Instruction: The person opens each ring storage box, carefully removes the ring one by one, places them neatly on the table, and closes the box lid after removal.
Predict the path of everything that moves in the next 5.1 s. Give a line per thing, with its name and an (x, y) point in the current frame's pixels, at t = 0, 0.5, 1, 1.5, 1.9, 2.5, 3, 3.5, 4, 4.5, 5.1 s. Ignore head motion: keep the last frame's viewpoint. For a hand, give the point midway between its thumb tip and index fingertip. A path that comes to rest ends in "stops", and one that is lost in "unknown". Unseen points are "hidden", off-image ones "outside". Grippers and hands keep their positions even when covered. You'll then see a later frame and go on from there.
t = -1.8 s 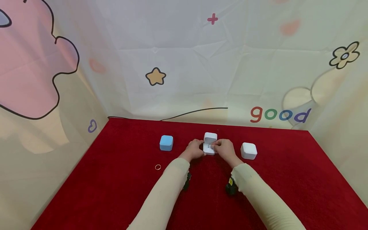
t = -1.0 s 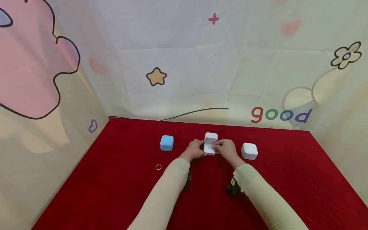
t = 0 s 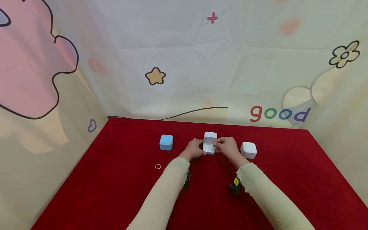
silver ring: (211, 144) (211, 146) (211, 148) (211, 151) (210, 154) (210, 158) (210, 162) (210, 165) (208, 168) stops
right hand: (214, 142) (213, 143) (213, 145) (213, 149) (212, 152) (211, 156) (211, 159) (211, 162) (210, 165) stops

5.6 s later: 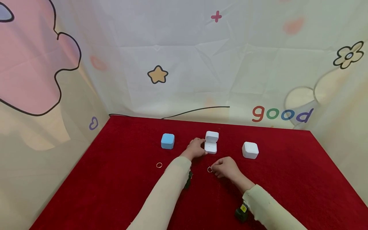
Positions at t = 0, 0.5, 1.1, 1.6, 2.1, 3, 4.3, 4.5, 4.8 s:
right hand: (211, 165) (211, 165) (211, 166) (211, 166) (211, 166) (213, 158) (222, 136) (221, 135) (221, 133)

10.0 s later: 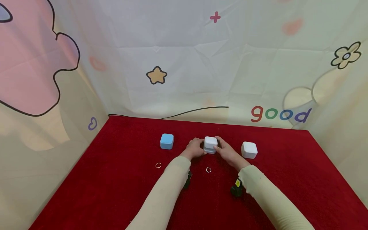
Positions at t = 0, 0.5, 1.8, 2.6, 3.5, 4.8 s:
right hand: (213, 140) (213, 141) (213, 143) (215, 142) (222, 144) (243, 146)

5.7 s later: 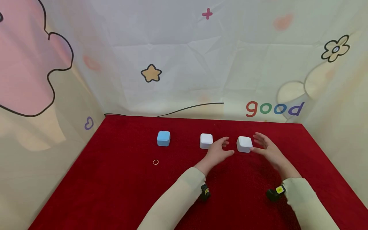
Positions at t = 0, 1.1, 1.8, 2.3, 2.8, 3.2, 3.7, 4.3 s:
left hand: (230, 142) (237, 144) stops

